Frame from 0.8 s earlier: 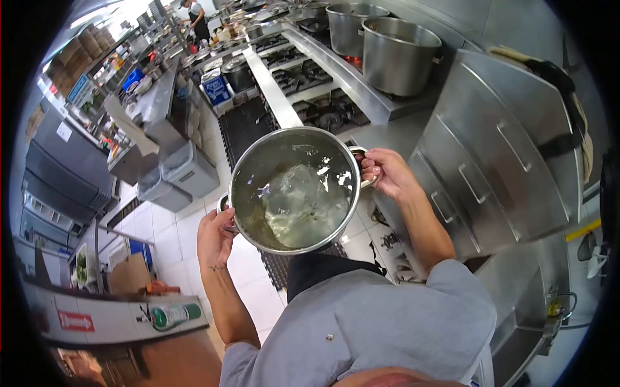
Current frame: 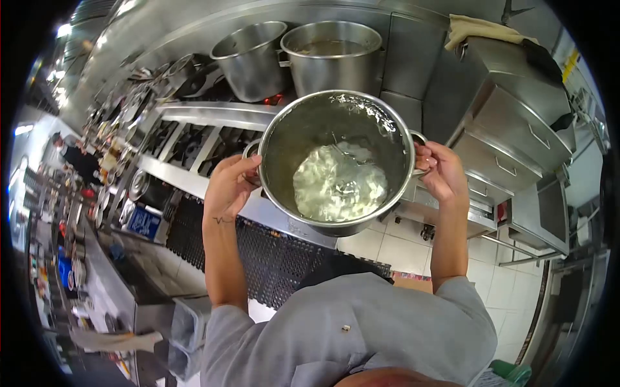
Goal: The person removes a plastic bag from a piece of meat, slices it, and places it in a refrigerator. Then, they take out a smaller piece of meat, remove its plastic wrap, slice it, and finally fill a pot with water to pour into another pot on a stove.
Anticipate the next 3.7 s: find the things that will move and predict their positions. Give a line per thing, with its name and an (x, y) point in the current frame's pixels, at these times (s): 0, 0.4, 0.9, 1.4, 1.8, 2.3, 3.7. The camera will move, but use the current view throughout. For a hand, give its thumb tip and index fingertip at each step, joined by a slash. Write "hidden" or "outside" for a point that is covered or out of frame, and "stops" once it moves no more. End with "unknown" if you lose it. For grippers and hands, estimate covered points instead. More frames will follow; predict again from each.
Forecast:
stainless steel pot with two handles: (337, 163) (341, 89) (349, 47) (363, 51) (354, 46) (356, 39) (340, 36)
left hand: (256, 154)/(258, 161) (273, 55)/(277, 59) outside outside/(308, 15) (297, 14)/(305, 29) (295, 20)/(311, 40) (299, 19)/(319, 34)
right hand: (428, 141)/(417, 142) (444, 86)/(441, 91) (445, 17)/(439, 16) (450, 0)/(445, 1) outside outside outside

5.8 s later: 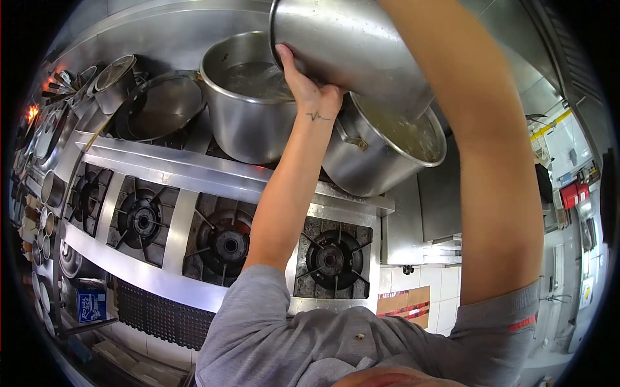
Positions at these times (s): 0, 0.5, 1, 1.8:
stainless steel pot with two handles: hidden hidden (481, 129) (470, 342)

